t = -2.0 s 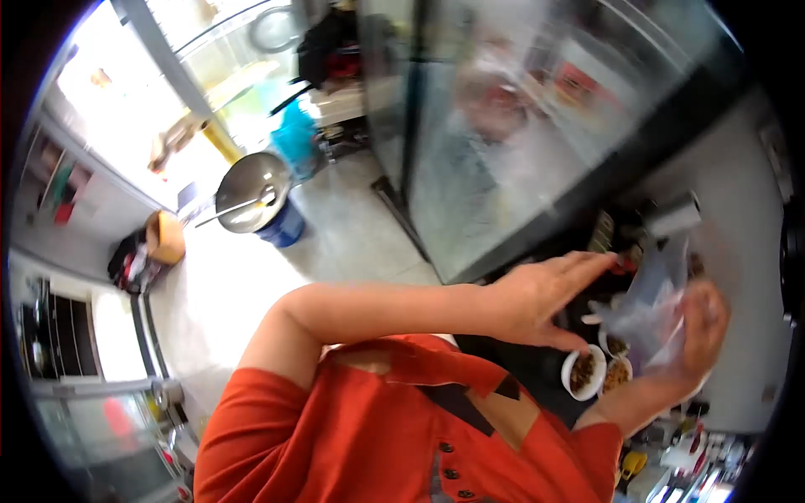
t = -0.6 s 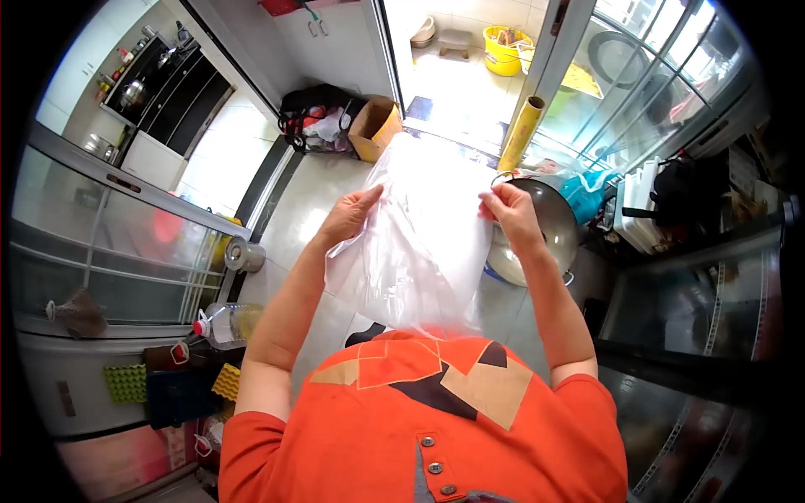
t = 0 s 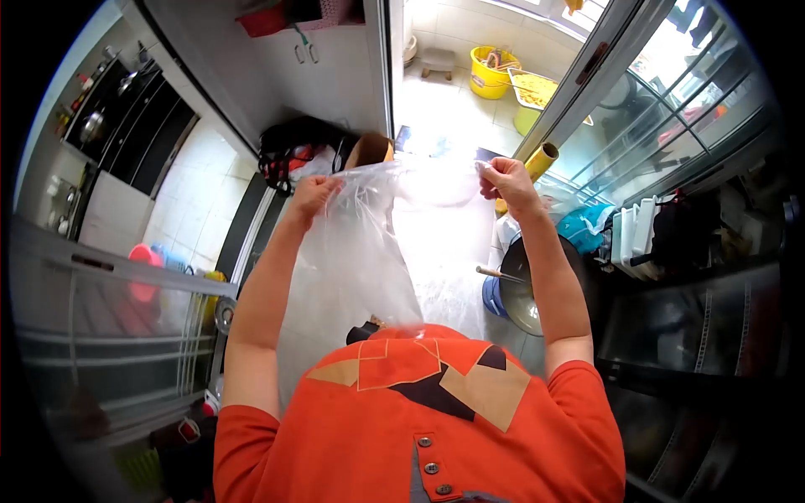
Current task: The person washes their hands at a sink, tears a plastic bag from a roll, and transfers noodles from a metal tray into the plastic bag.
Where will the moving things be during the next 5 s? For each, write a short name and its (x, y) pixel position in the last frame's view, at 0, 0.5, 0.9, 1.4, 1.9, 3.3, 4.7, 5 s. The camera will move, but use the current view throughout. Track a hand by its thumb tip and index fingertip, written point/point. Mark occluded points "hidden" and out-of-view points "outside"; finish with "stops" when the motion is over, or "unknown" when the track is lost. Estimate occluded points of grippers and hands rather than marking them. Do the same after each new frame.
clear plastic bag: (396, 239) (418, 169) (477, 115) (469, 89) (475, 48) (518, 34) (524, 38) (512, 40)
left hand: (340, 178)/(339, 189) (437, 134)/(428, 123) (479, 105)/(482, 113) (423, 74)/(428, 75) (454, 25)/(460, 35) (505, 19)/(509, 23) (517, 30)/(512, 34) (502, 28)/(501, 35)
right hand: (479, 165)/(481, 176) (484, 145)/(480, 151) (487, 95)/(482, 107) (521, 83)/(516, 88) (516, 57)/(510, 56) (535, 43)/(534, 46) (532, 44)/(532, 47) (536, 49)/(532, 53)

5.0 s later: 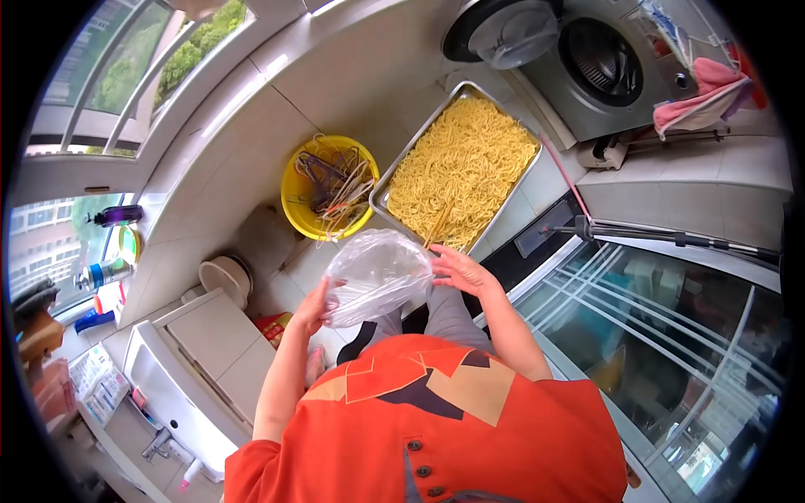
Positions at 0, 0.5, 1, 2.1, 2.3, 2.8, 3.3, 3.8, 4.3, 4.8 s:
clear plastic bag: (375, 275) (358, 264) (345, 249) (391, 184) (409, 182) (410, 184) (386, 201) (372, 206) (364, 200) (353, 197)
pair of wooden chopsticks: (436, 229) (428, 243) (468, 237) (526, 226) (532, 201) (520, 190) stops
handful of yellow noodles: hidden hidden hidden hidden hidden (447, 222) (447, 222) (461, 220) (486, 199) (518, 183)
left hand: (333, 281)/(347, 289) (313, 275)/(332, 278) (304, 262)/(323, 264) (351, 198)/(370, 202) (372, 193)/(388, 199) (381, 188)/(392, 197) (349, 208)/(364, 214) (334, 218)/(350, 222) (328, 217)/(345, 219) (317, 217)/(336, 218)
right hand: (441, 257)/(432, 250) (415, 245)/(415, 250) (468, 232)/(459, 235) (530, 235)/(527, 240) (551, 218)/(549, 223) (523, 194)/(525, 194) (446, 213)/(460, 185) (460, 200)/(468, 187) (481, 187)/(486, 166) (514, 167)/(520, 138)

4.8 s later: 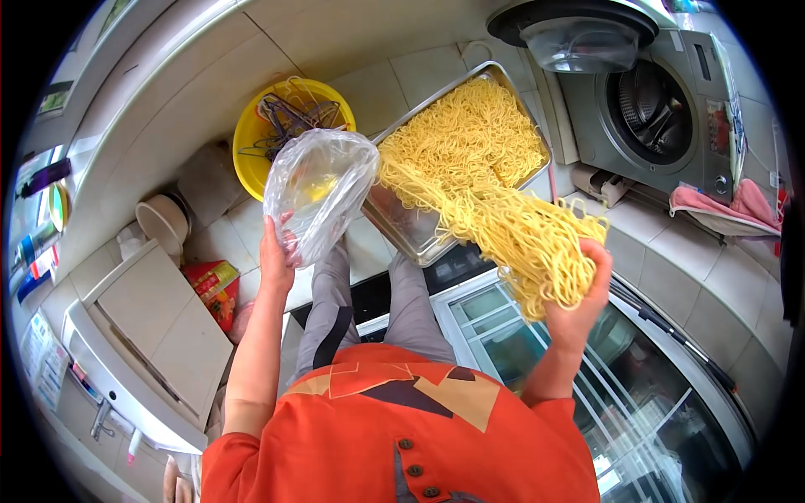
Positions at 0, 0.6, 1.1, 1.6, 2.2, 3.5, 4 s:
clear plastic bag: (318, 191) (311, 191) (336, 201) (355, 197) (421, 176) (439, 182) (416, 176)
handful of yellow noodles: (528, 241) (444, 182) (415, 180) (479, 196) (610, 254) (555, 235) (438, 206)
left hand: (266, 216)/(292, 214) (261, 217)/(285, 216) (289, 218)/(309, 219) (307, 215)/(326, 218) (368, 183)/(382, 192) (413, 183)/(407, 182) (404, 178)/(398, 174)
right hand: (550, 271)/(578, 244) (454, 194)/(456, 160) (427, 166)/(422, 156) (501, 205)/(508, 180) (664, 303)/(695, 270) (602, 261)/(634, 221) (457, 197)/(460, 190)

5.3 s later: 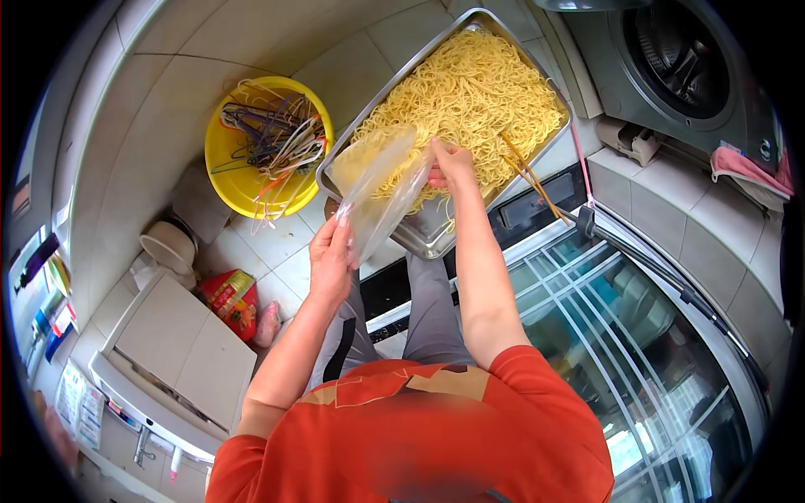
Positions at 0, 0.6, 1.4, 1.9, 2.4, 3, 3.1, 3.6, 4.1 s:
clear plastic bag: (380, 189) (385, 220) (401, 208) (414, 201) (421, 191) (414, 209) (410, 210) (396, 224) (388, 230)
handful of yellow noodles: (370, 163) (385, 181) (398, 182) (405, 169) (411, 159) (397, 177) (390, 179) (375, 199) (362, 207)
handful of yellow noodles: hidden hidden (514, 87) (514, 87) (497, 73) (524, 86) (547, 94) (765, 367) hidden
left hand: (344, 221)/(352, 208) (324, 224)/(331, 223) (360, 219)/(366, 211) (362, 213)/(368, 209) (375, 205)/(382, 200) (376, 213)/(383, 207) (372, 215)/(379, 209) (364, 224)/(371, 219) (361, 223)/(368, 216)
right hand: (430, 144)/(432, 152) (429, 236)/(432, 233) (396, 233)/(395, 228) (523, 103)/(547, 97) (493, 83)/(504, 62) (540, 110)/(545, 84) (561, 123)/(564, 92) (728, 266)/(750, 207) unknown

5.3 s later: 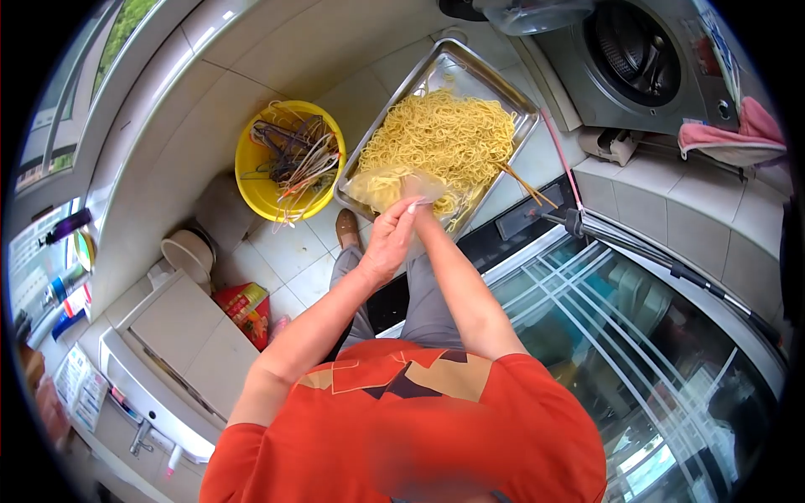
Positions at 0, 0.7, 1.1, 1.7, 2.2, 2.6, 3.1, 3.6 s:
clear plastic bag: (395, 195) (416, 184) (428, 194) (352, 252) (293, 244) (305, 226) (304, 232) (276, 254)
handful of yellow noodles: (381, 190) (408, 173) (418, 180) (351, 233) (290, 225) (305, 207) (302, 217) (268, 240)
handful of yellow noodles: (405, 189) (427, 181) (442, 188) (355, 246) (296, 241) (309, 221) (305, 231) (272, 253)
handful of yellow noodles: hidden (449, 130) (449, 130) (449, 130) (392, 168) (394, 140) (392, 138) (452, 147)
left hand: (415, 210)/(426, 203) (399, 176)/(408, 172) (421, 188)/(431, 184) (311, 270)/(322, 263) (249, 284)/(259, 273) (255, 268)/(264, 258) (257, 267)/(267, 257) (242, 275)/(251, 265)
right hand: (387, 197)/(384, 190) (459, 180)/(454, 160) (455, 204)/(454, 204) (419, 177)/(422, 160) (390, 168)/(387, 165) (403, 126)/(396, 115) (416, 156)/(416, 134) (515, 185)/(505, 130)

